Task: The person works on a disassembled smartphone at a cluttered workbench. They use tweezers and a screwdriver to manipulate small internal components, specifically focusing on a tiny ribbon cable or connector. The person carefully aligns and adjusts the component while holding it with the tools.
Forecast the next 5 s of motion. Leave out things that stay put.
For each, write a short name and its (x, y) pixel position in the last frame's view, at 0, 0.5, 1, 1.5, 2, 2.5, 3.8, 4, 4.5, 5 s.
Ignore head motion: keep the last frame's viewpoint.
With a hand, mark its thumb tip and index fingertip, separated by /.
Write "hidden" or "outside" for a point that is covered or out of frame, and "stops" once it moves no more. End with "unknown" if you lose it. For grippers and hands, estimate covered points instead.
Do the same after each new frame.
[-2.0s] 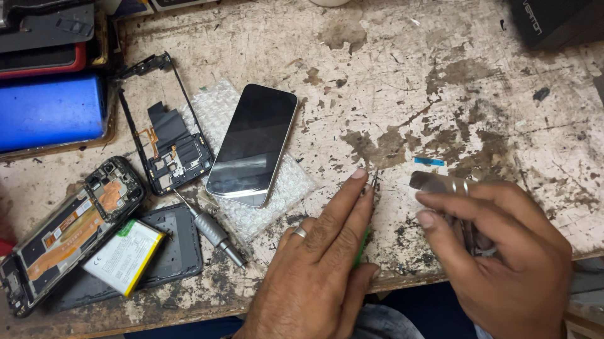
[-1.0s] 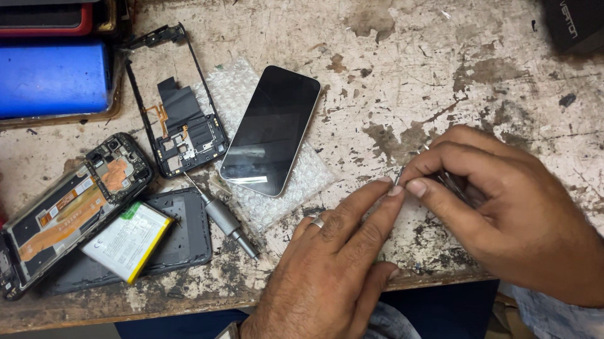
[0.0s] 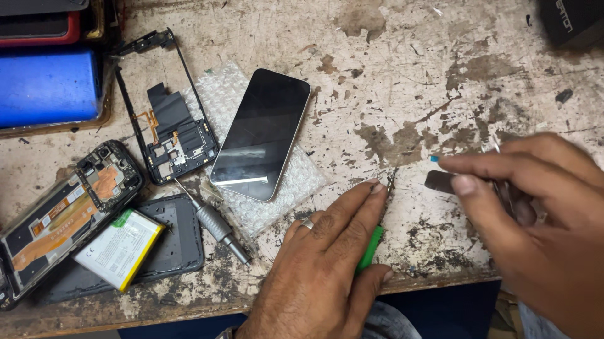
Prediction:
black curved tweezers: (503, 188) (521, 267) (535, 247) (462, 253) (452, 252) (451, 253) (446, 252) (445, 253) (451, 253) (445, 252)
left hand: (385, 272)/(380, 194) (384, 270)/(377, 190) (384, 272)/(375, 191) (379, 275)/(373, 195) (377, 271)/(370, 191) (377, 268)/(370, 191) (371, 267)/(369, 192) stops
right hand: (460, 183)/(451, 163) (529, 262)/(504, 175) (556, 247)/(501, 209) (431, 238)/(456, 228) (437, 254)/(440, 234) (443, 262)/(446, 237) (421, 240)/(441, 237) (412, 232)/(423, 232) (427, 242)/(446, 237) (419, 238)/(443, 234)

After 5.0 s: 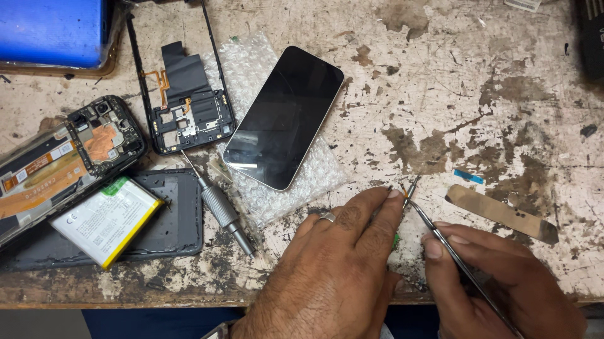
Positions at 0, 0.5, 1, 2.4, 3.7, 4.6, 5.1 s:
black curved tweezers: (462, 266) (460, 265) (461, 264) (496, 259) (516, 193) (509, 192) (526, 260)
right hand: (436, 249)/(463, 248) (434, 249)/(459, 240) (434, 250)/(444, 249) (468, 238)/(488, 233) (477, 208)/(465, 191) (479, 207)/(468, 198) (476, 234)/(503, 221)

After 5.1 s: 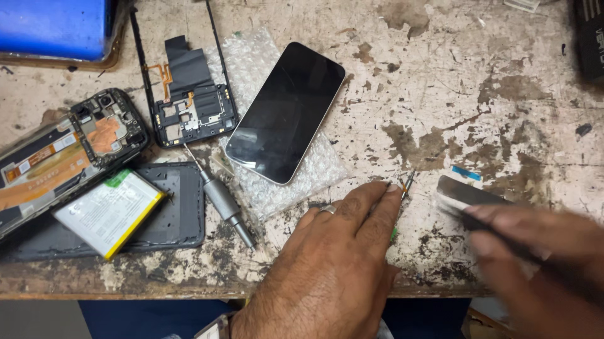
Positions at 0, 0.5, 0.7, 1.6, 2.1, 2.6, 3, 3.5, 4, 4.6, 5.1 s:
black curved tweezers: (519, 250) (477, 261) (478, 259) (488, 251) (485, 251) (485, 252) (484, 253) (484, 254) (486, 255) (484, 253) (482, 252)
right hand: (472, 226)/(497, 213) (440, 233)/(468, 230) (441, 234)/(465, 232) (447, 231)/(470, 226) (446, 229)/(469, 225) (444, 228)/(469, 224) (445, 227)/(467, 224) (446, 229)/(471, 227) (445, 237)/(470, 231) (447, 234)/(472, 225) (444, 232)/(466, 226)

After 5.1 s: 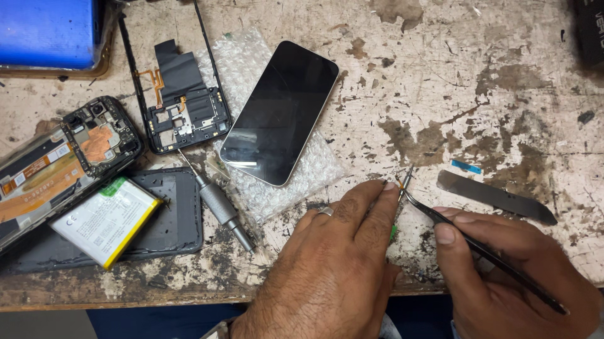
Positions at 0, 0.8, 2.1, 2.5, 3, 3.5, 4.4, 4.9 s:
right hand: (443, 231)/(466, 224) (442, 234)/(466, 223) (434, 245)/(450, 235) (433, 244)/(448, 237) (440, 236)/(462, 227) (442, 238)/(465, 226) (441, 229)/(467, 224) (438, 233)/(462, 230)

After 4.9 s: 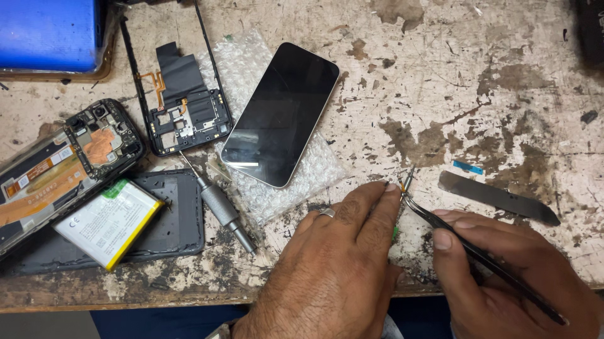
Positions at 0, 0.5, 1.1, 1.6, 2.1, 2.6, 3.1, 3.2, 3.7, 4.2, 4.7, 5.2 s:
black curved tweezers: (481, 257) (482, 258) (478, 259) (477, 262) (477, 261) (476, 262) (476, 261) (481, 257) (481, 258) (487, 263) (523, 246) (544, 222)
left hand: (395, 267)/(390, 190) (395, 268)/(390, 189) (394, 267)/(390, 189) (394, 268)/(391, 191) (393, 268)/(392, 191) (394, 267)/(392, 191) (394, 267)/(391, 192) (394, 266)/(391, 191) (395, 267)/(393, 189) (397, 269)/(393, 191) (399, 274)/(394, 194) (383, 275)/(388, 193)
right hand: (440, 233)/(463, 230) (441, 232)/(463, 227) (436, 234)/(457, 230) (434, 231)/(458, 226) (433, 234)/(458, 232) (433, 235)/(459, 232) (435, 234)/(459, 233) (436, 233)/(455, 232) (440, 231)/(452, 236) (446, 237)/(459, 236) (527, 250)/(527, 215) (524, 232)/(508, 205)

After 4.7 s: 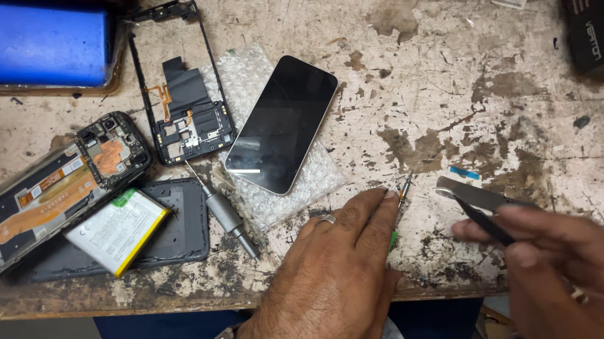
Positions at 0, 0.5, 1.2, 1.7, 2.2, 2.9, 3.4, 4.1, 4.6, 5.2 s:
black curved tweezers: (514, 247) (536, 225) (494, 194) (496, 191) (496, 189) (497, 190) (495, 191) (496, 188) (501, 183) (511, 245)
green-handled screwdriver: (394, 236) (392, 239) (395, 195) (398, 194) (399, 193) (400, 193) (401, 193) (400, 193) (400, 194) (394, 241)
flat metal pry blade: (493, 201) (493, 201) (460, 180) (462, 178) (462, 178) (462, 178) (462, 178) (462, 178) (462, 175) (497, 182)
left hand: (395, 275)/(389, 198) (380, 276)/(383, 197) (370, 273)/(377, 197) (375, 272)/(381, 196) (376, 269)/(380, 197) (382, 270)/(382, 196) (383, 268)/(383, 196) (381, 272)/(382, 195) (381, 274)/(383, 196) (395, 278)/(388, 195)
right hand: (519, 251)/(518, 217) (517, 235)/(501, 209) (497, 200)/(481, 193) (492, 197)/(475, 189) (494, 193)/(475, 186) (492, 194)/(475, 188) (492, 195)/(475, 192) (494, 193)/(478, 189) (499, 187)/(483, 178) (519, 259)/(534, 226)

